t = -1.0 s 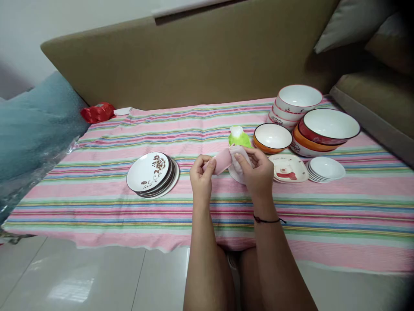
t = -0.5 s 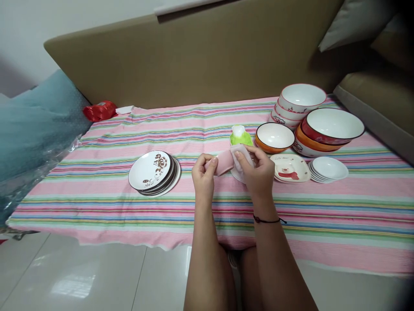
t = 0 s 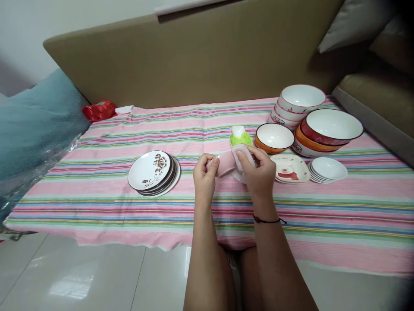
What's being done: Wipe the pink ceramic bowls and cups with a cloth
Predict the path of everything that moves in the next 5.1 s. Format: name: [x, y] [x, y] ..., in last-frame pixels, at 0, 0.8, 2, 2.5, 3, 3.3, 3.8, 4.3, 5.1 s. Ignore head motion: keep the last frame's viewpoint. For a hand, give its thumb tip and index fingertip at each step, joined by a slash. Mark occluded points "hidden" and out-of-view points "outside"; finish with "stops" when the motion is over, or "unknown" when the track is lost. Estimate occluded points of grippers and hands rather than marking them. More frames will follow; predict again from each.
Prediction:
pink radish-shaped ceramic bowl: [226, 163] [210, 152] [208, 160] [209, 160] [213, 161] [223, 166] [220, 167] [223, 168] [220, 162]
small whitish wiping cloth: [242, 161] [209, 167] [231, 161] [234, 161] [244, 158] [240, 155] [233, 154] [233, 154] [245, 154]
left hand: [218, 158]/[218, 165] [189, 153]/[205, 154] [192, 154]/[200, 151] [194, 153]/[203, 142] [198, 158]/[209, 144] [219, 162]/[224, 146] [217, 162]/[221, 148] [220, 163]/[225, 149] [204, 161]/[214, 145]
right hand: [240, 152]/[241, 146] [208, 166]/[199, 160] [232, 150]/[232, 148] [232, 151]/[231, 146] [242, 152]/[243, 144] [237, 154]/[232, 145] [233, 153]/[223, 147] [237, 153]/[227, 146] [244, 151]/[241, 143]

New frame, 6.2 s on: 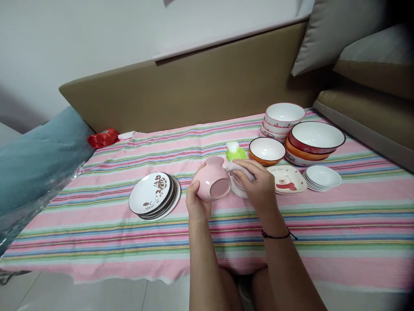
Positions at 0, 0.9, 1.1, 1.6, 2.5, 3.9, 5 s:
pink radish-shaped ceramic bowl: [212, 180] [199, 178] [205, 179] [207, 181] [203, 178] [196, 179] [216, 177]
small whitish wiping cloth: [238, 172] [229, 178] [233, 171] [227, 168] [229, 175] [210, 196] [238, 168]
left hand: [198, 179]/[207, 165] [181, 177]/[190, 163] [186, 179]/[194, 168] [193, 177]/[200, 166] [186, 176]/[191, 162] [179, 181]/[192, 167] [202, 172]/[206, 159]
right hand: [237, 169]/[232, 162] [226, 171]/[225, 170] [231, 164]/[230, 159] [225, 167]/[224, 160] [227, 173]/[225, 166] [210, 195]/[201, 195] [236, 166]/[233, 159]

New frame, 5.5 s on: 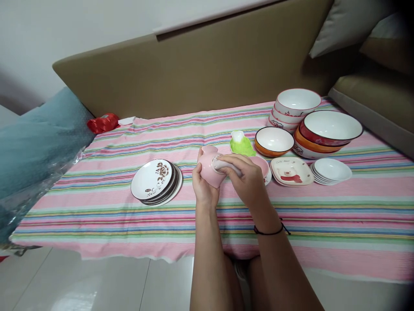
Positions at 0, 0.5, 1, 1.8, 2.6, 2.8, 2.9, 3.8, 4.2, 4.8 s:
pink radish-shaped ceramic bowl: [212, 167] [214, 166] [213, 164] [209, 163] [214, 162] [214, 162] [214, 162] [212, 163] [211, 163] [222, 166]
small whitish wiping cloth: [225, 166] [244, 170] [235, 164] [250, 165] [244, 176] [245, 176] [244, 175] [239, 165] [234, 164] [244, 161]
left hand: [200, 161]/[201, 149] [198, 161]/[201, 148] [200, 161]/[199, 146] [191, 162]/[195, 144] [200, 163]/[200, 143] [199, 164]/[201, 143] [198, 164]/[200, 144] [200, 162]/[200, 143] [200, 161]/[200, 144] [209, 163]/[214, 146]
right hand: [227, 166]/[216, 161] [241, 166]/[235, 162] [234, 162]/[225, 158] [247, 157]/[247, 147] [234, 167]/[233, 161] [232, 169]/[234, 162] [229, 172]/[233, 162] [235, 163]/[236, 148] [232, 163]/[226, 157] [244, 158]/[237, 149]

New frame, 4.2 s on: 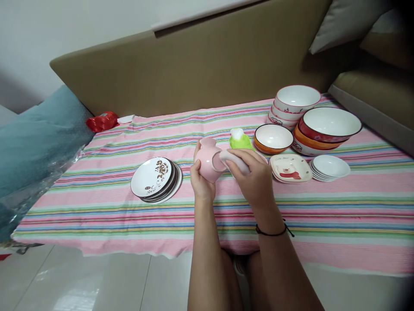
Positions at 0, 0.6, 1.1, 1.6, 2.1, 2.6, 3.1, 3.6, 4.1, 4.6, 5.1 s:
pink radish-shaped ceramic bowl: [210, 161] [221, 163] [216, 165] [188, 165] [178, 169] [173, 173] [176, 171] [181, 168] [184, 166] [190, 164] [198, 161]
small whitish wiping cloth: [233, 161] [243, 158] [239, 160] [217, 183] [213, 184] [214, 185] [216, 187] [214, 187] [216, 186] [219, 184] [219, 184]
left hand: [199, 158]/[200, 142] [209, 160]/[214, 143] [203, 162]/[208, 145] [171, 167]/[169, 150] [160, 174]/[160, 156] [153, 179]/[154, 159] [158, 175]/[159, 156] [161, 172]/[163, 153] [165, 169]/[168, 150] [172, 166]/[174, 147] [181, 161]/[182, 145]
right hand: [232, 160]/[226, 154] [243, 155]/[236, 146] [239, 154]/[233, 146] [212, 187]/[212, 180] [212, 177]/[211, 176] [218, 190]/[210, 183] [221, 183]/[218, 179] [218, 183]/[213, 179] [209, 185]/[216, 181] [207, 184]/[212, 172] [224, 166]/[217, 160]

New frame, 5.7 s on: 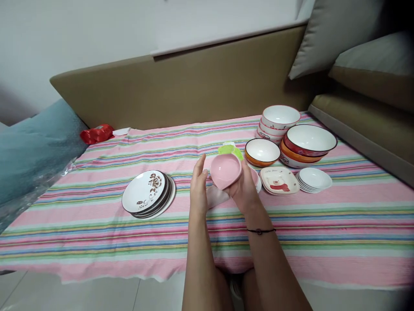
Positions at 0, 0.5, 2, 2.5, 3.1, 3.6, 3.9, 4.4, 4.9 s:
pink radish-shaped ceramic bowl: [226, 169] [231, 170] [234, 175] [234, 175] [244, 165] [244, 169] [246, 171] [245, 174] [245, 175]
left hand: [207, 168]/[206, 156] [219, 169]/[221, 163] [219, 175]/[225, 174] [221, 176]/[226, 167] [236, 172]/[230, 157] [235, 175]/[230, 162] [237, 178]/[233, 164] [238, 180]/[234, 166] [237, 182]/[233, 169]
right hand: [242, 158]/[225, 156] [254, 158]/[233, 160] [247, 172]/[242, 170] [247, 175]/[243, 167] [262, 163]/[260, 157] [263, 167]/[257, 163] [262, 170]/[258, 164] [260, 175]/[253, 171] [259, 177]/[253, 172]

